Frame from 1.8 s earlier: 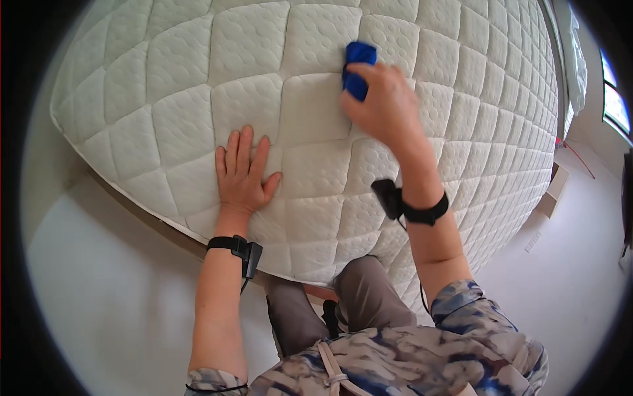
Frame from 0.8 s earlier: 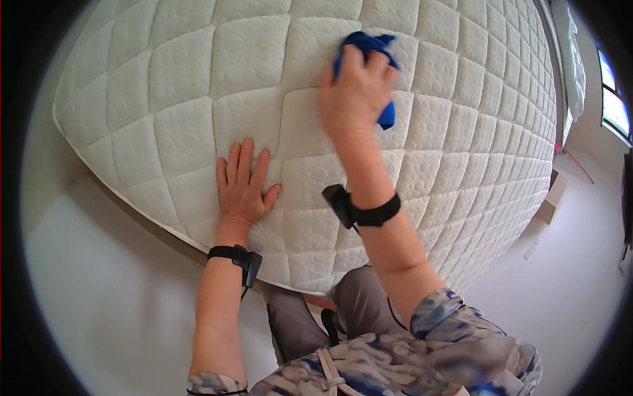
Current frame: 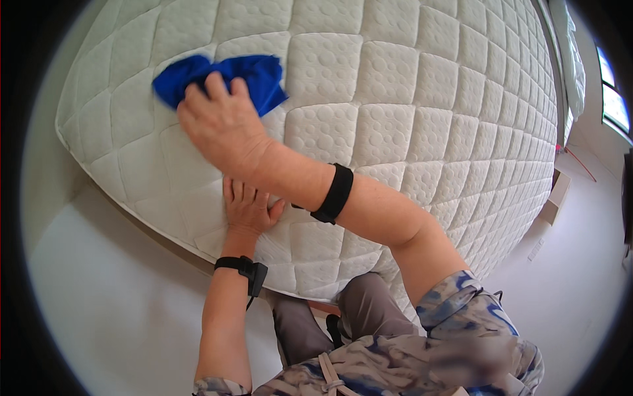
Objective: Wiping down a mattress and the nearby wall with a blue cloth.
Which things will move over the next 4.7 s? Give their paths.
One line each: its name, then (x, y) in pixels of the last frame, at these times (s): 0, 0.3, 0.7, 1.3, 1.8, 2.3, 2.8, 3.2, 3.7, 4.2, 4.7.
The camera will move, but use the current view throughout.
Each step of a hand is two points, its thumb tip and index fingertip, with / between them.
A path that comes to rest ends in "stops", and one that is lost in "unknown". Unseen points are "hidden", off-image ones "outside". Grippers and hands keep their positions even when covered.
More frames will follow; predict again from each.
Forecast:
blue cloth: (226, 77) (389, 17) (465, 105) (184, 138) (184, 138) (228, 201) (126, 184) (253, 277) (107, 156) (208, 143) (82, 124)
left hand: (282, 198)/(269, 168) (282, 195)/(267, 162) (285, 192)/(272, 161) (298, 190)/(288, 158) (301, 219)/(297, 186) (261, 223)/(252, 206) (120, 181)/(115, 185) (265, 277)/(251, 272) (107, 146)/(82, 129) (245, 173)/(237, 154) (72, 116)/(61, 123)
right hand: (194, 123)/(193, 112) (397, 45)/(399, 27) (444, 116)/(460, 104) (231, 27)/outside (258, 32)/outside (268, 30)/(258, 2) (269, 25)/outside (251, 32)/(245, 4) (253, 31)/(242, 4) (264, 33)/(255, 3) (267, 36)/(258, 6)

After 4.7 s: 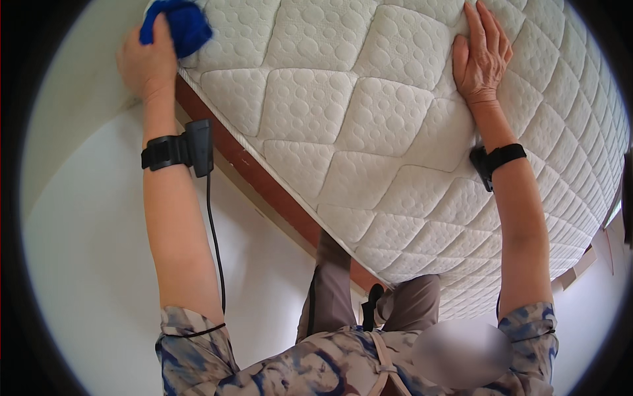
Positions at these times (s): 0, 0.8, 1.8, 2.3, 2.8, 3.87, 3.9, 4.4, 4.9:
blue cloth: (180, 26) (302, 198) (287, 87) (259, 19) (267, 21) (263, 12) (256, 6) (186, 35) (148, 73)
left hand: (170, 11)/(148, 18) (288, 176)/(303, 176) (303, 110)/(274, 84) (234, 3)/(216, 8) (247, 5)/(227, 11) (277, 57)/(271, 24) (268, 51)/(265, 21) (199, 51)/(178, 47) (151, 81)/(146, 79)
right hand: (470, 41)/(474, 9) (468, 34)/(472, 6) (464, 42)/(468, 11) (462, 38)/(465, 8) (456, 39)/(461, 6) outside outside unknown

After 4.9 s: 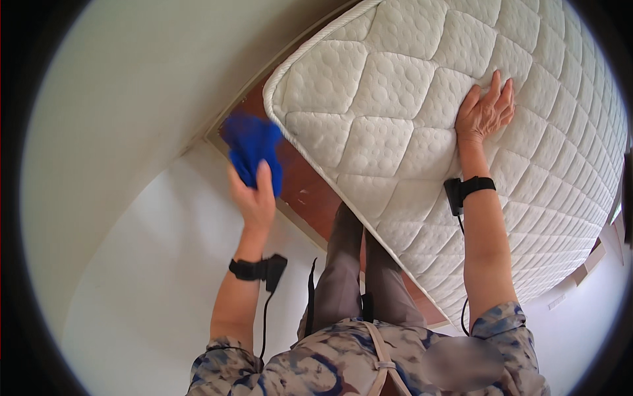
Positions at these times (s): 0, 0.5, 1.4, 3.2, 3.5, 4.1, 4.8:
blue cloth: (254, 148) (379, 165) (419, 94) (543, 40) (500, 6) (402, 53) (473, 89)
left hand: (264, 161)/(248, 151) (381, 185)/(365, 160) (376, 117)/(362, 77) (364, 119)/(352, 84) (364, 120)/(352, 84) (363, 121)/(351, 85) (366, 114)/(357, 79)
right hand: (472, 85)/(495, 71) (459, 79)/(483, 66) (415, 139)/(417, 106) (538, 36)/(539, 38) (527, 9)/(526, 5) (399, 110)/(403, 104) (451, 122)/(462, 122)

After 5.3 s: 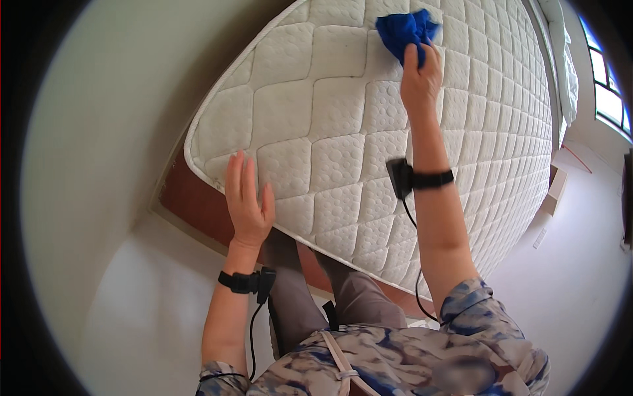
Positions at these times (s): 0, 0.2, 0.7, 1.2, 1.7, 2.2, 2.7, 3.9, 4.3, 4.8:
blue cloth: (408, 34) (266, 63) (202, 231) (183, 170) (255, 204) (263, 197) (241, 169) (294, 221) (236, 182) (256, 194)
left hand: (265, 184)/(249, 158) (254, 212)/(225, 189) (207, 236)/(182, 221) (164, 167)/(165, 156) (254, 202)/(238, 195) (247, 187)/(247, 183) (243, 171)/(231, 164) (282, 206)/(282, 206) (225, 185)/(231, 174) (251, 195)/(252, 189)
right hand: (399, 51)/(402, 52) (268, 106)/(272, 98) (206, 235)/(200, 224) (229, 98)/(217, 77) (227, 88)/(212, 74) (230, 86)/(217, 69) (232, 81)/(228, 59) (231, 84)/(220, 67) (234, 79)/(228, 58) (235, 76)/(232, 53)

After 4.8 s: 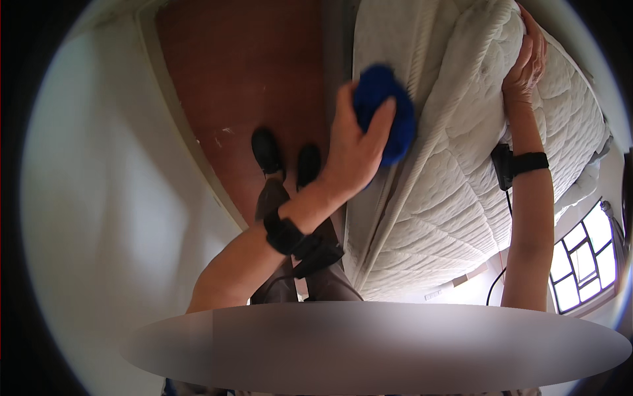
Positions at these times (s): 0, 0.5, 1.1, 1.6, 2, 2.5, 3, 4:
blue cloth: (386, 113) (365, 216) (354, 135) (364, 187) (383, 179) (365, 234) (355, 230) (316, 166)
left hand: (392, 112)/(371, 98) (370, 218)/(355, 195) (348, 140)/(336, 123) (350, 174)/(355, 172) (389, 188)/(363, 161) (363, 229)/(351, 215) (353, 228)/(346, 214) (312, 168)/(305, 153)
right hand: (529, 38)/(522, 12) (528, 29)/(522, 6) (463, 118)/(497, 87) (460, 109)/(490, 77) (457, 105)/(490, 75) (461, 96)/(491, 67) (431, 176)/(450, 149) (427, 191)/(449, 168)

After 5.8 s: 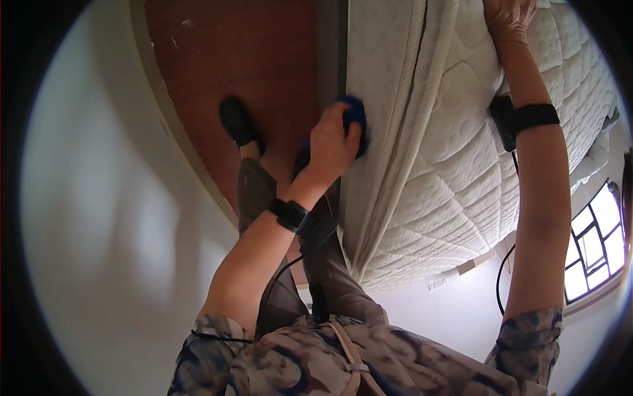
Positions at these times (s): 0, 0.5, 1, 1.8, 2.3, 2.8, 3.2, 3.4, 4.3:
blue cloth: (353, 123) (344, 183) (384, 122) (363, 136) (347, 224) (356, 160) (372, 224) (355, 243) (354, 227)
left hand: (352, 123)/(343, 106) (356, 189)/(343, 169) (391, 145)/(373, 107) (370, 148)/(354, 119) (351, 215)/(341, 200) (356, 162)/(348, 137) (366, 239)/(365, 223) (351, 252)/(354, 237) (359, 225)/(354, 209)

